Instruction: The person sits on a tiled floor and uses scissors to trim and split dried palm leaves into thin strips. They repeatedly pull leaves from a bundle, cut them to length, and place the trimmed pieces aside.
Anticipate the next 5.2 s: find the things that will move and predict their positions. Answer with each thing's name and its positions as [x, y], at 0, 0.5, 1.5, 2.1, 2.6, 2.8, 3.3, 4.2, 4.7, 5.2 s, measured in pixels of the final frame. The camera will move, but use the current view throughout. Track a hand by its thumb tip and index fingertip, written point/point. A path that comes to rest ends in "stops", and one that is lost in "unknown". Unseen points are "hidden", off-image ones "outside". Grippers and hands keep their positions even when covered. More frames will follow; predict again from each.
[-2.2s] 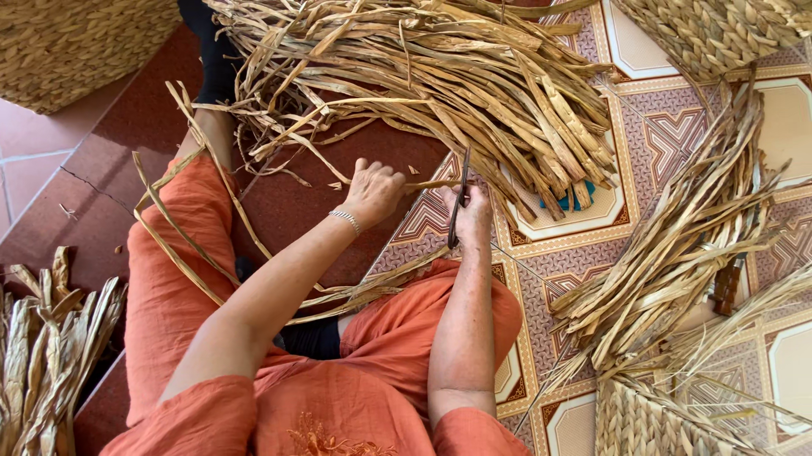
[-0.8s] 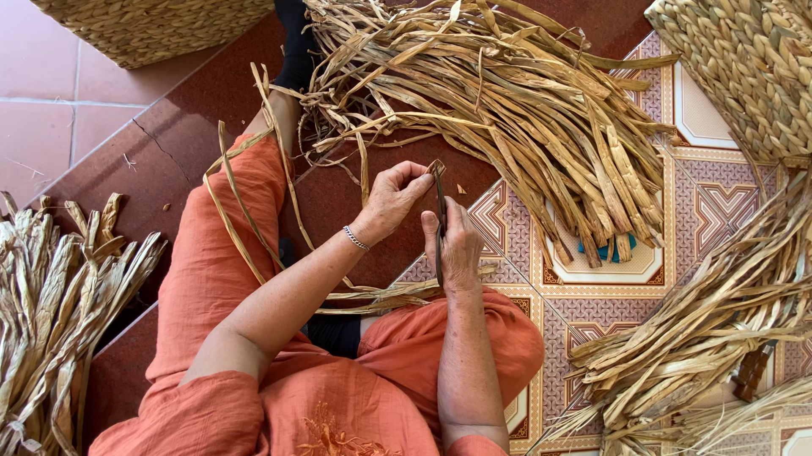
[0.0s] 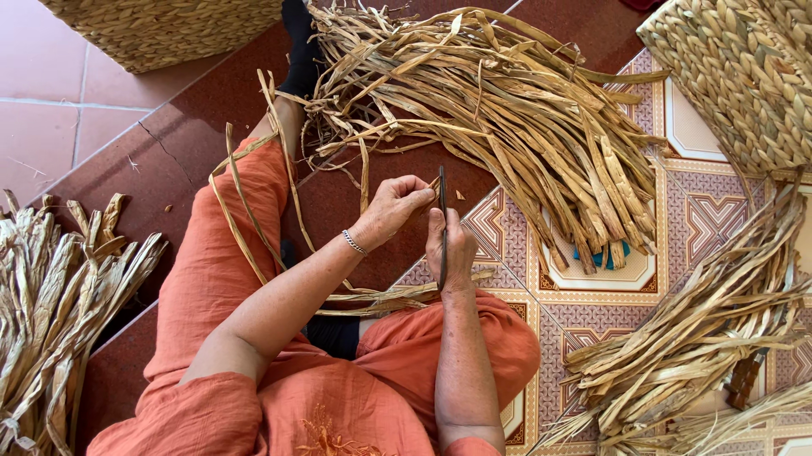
black metal scissors: [443, 218] [460, 222] [447, 225] [429, 251] [435, 228] [425, 222] [425, 218] [427, 232] [429, 231] [467, 208]
dried palm leaf strip: hidden hidden [407, 207] [362, 252] [343, 280] [341, 282] [338, 281] [288, 220] [325, 229] [325, 229]
dried palm leaf strip: hidden hidden hidden hidden hidden hidden hidden hidden [389, 125] [384, 201]
left hand: [430, 193]/[431, 200] [423, 222]/[421, 203] [458, 283]/[458, 281] [359, 146]/[367, 152] [369, 198]/[376, 202] [366, 199]/[373, 206] [360, 197]/[366, 210] [242, 119]/[238, 96] [385, 161]/[381, 137] [396, 227]/[415, 212]
right hand: [434, 212]/[435, 218] [444, 214]/[441, 218] [434, 231]/[442, 215] [413, 264]/[418, 251] [421, 220]/[424, 217] [423, 215]/[411, 215] [424, 213]/[409, 218] [407, 231]/[424, 232] [408, 228]/[423, 224] [444, 203]/[454, 194]

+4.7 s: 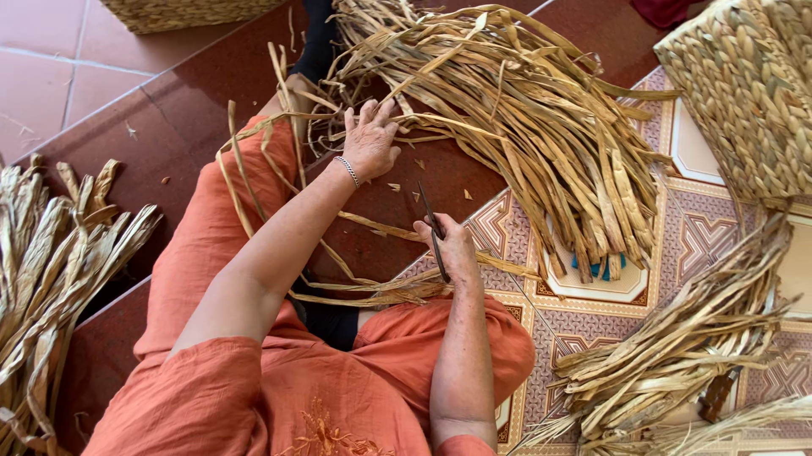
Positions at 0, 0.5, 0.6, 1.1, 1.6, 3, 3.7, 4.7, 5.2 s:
black metal scissors: [434, 228] [475, 209] [467, 211] [481, 217] [467, 224] [487, 226] [503, 237] [509, 197] [527, 213]
dried palm leaf strip: [403, 118] [392, 194] [397, 201] [415, 206] [410, 242] [390, 190] [386, 170] hidden hidden
left hand: [396, 153]/[394, 129] [401, 221]/[421, 208] [404, 236]/[420, 225] [386, 193]/[384, 196] [385, 174]/[396, 178] [272, 113]/[269, 98] [441, 192]/[453, 158] [394, 261]/[397, 256] [449, 247]/[473, 233]
right hand: [414, 224]/[429, 220] [453, 202]/[463, 194] [445, 204]/[458, 196] [457, 227]/[468, 213] [452, 218]/[456, 213] [477, 209]/[479, 220] [494, 220]/[497, 228] [500, 208]/[516, 193] [509, 215]/[533, 201]

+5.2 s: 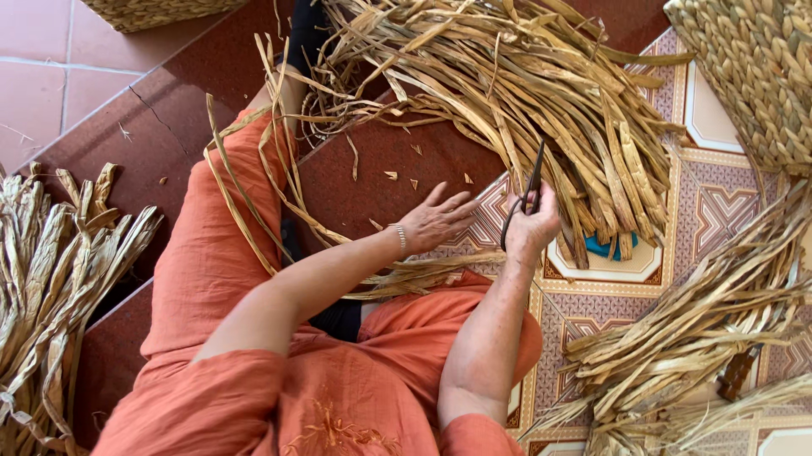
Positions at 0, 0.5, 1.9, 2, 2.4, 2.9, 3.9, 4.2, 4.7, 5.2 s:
black metal scissors: [530, 193] [532, 191] [509, 194] [507, 194] [434, 223] [487, 200] [427, 210] [421, 199] [415, 196] [529, 198]
dried palm leaf strip: [505, 142] [502, 133] [479, 143] [477, 145] [397, 152] [435, 189] [384, 233] [385, 234] [383, 233] [345, 198]
left hand: [452, 231]/[476, 216] [405, 185]/[425, 177] [377, 236]/[389, 231] [366, 224]/[383, 214] [375, 122]/[378, 144] [447, 205]/[451, 212] [368, 147]/[378, 147] [390, 175]/[400, 181] [381, 174]/[389, 181] [218, 83]/[225, 75]
right hand: [512, 195]/[536, 179] [511, 194]/[535, 177] [491, 202]/[510, 182] [488, 201]/[508, 180] [422, 238]/[421, 212] [463, 205]/[478, 188] [407, 214]/[421, 199] [408, 192]/[410, 181] [400, 192]/[408, 192] [534, 187]/[516, 186]

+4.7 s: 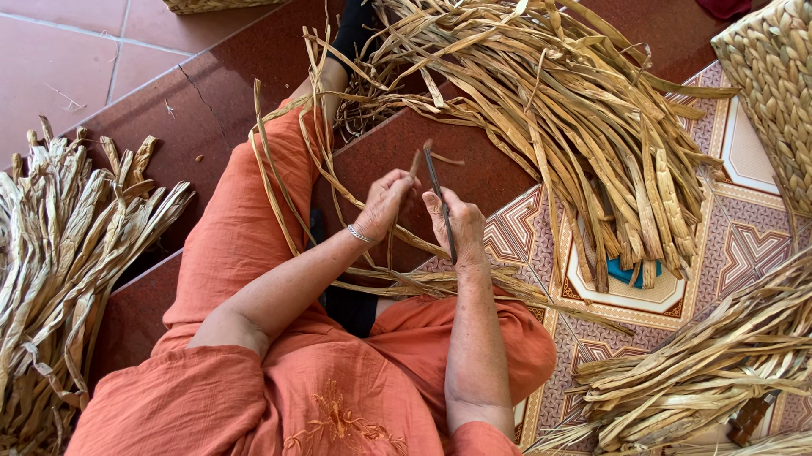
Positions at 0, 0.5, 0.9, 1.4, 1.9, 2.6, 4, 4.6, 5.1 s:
black metal scissors: [441, 203] [556, 218] [632, 283] [655, 311] [605, 263] [543, 220] [495, 214] [570, 231] [593, 259]
dried palm leaf strip: [403, 236] [370, 197] [354, 194] [377, 199] [394, 236] [414, 261] [415, 245] [417, 261] [406, 287]
left hand: [410, 177]/[417, 185] [265, 72]/[272, 65] [207, 41]/[158, 12] [442, 267]/[448, 260] [440, 229]/[443, 235] [474, 209]/[489, 216] [488, 176]/[494, 176] [489, 220]/[496, 209] [441, 294]/[446, 294]
right hand: [428, 197]/[434, 197] [563, 207]/[544, 204] [673, 288]/[635, 262] [695, 329]/[662, 287] [621, 244]/[606, 239] [517, 220]/[535, 201] [487, 205]/[489, 202] [576, 221]/[551, 216] [575, 241]/[588, 239]

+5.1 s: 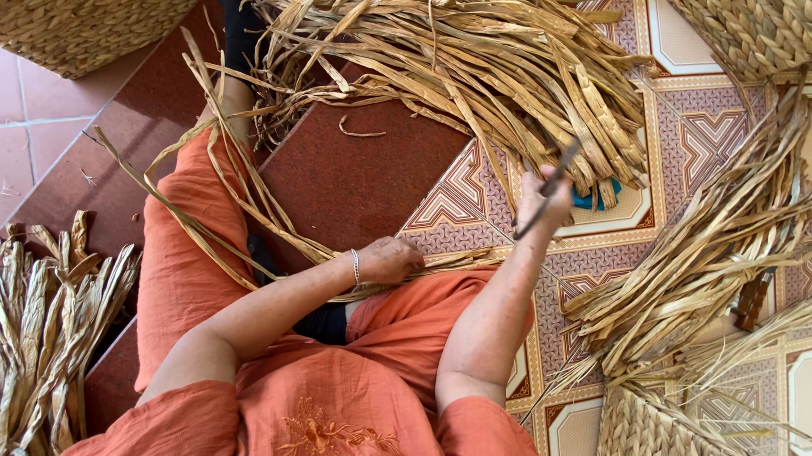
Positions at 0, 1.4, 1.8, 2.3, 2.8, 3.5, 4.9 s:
black metal scissors: [549, 187] [441, 170] [435, 173] [430, 171] [445, 166] [477, 180] [460, 185]
dried palm leaf strip: hidden [363, 120] [361, 120] [361, 121] [365, 133] [394, 157] [400, 164]
left hand: [416, 269]/[421, 267] [399, 143]/[397, 145] [398, 146]/[397, 145] [396, 148]/[393, 149] [410, 187]/[403, 182] [399, 161]/[400, 169] [328, 122]/[326, 112]
right hand: [526, 175]/[539, 169] [436, 161]/[426, 158] [420, 165]/[424, 161] [421, 162]/[416, 163] [419, 171]/[434, 161] [457, 188]/[453, 178] [437, 201]/[442, 181]

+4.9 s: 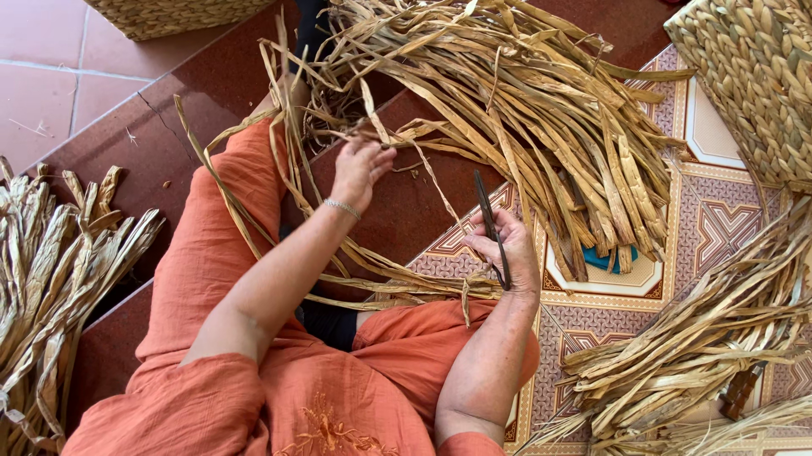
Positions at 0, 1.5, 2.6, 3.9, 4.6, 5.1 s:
black metal scissors: [491, 228] [426, 214] [417, 229] [465, 218] [462, 215] [460, 197]
dried palm leaf strip: [441, 196] [362, 247] [337, 201] [368, 217] stops
dried palm leaf strip: hidden [382, 117] [382, 117] [382, 117] [363, 114] [378, 146]
left hand: [378, 142]/[376, 132] [348, 184]/[346, 165] [283, 58]/[262, 28] [311, 92]/[316, 67] [381, 148]/[383, 151] [395, 202]/[399, 205]
right hand: [466, 238]/[474, 220] [416, 204]/[415, 218] [395, 225]/[414, 238] [451, 207]/[459, 215] [450, 206]/[455, 220] [434, 199]/[444, 184]

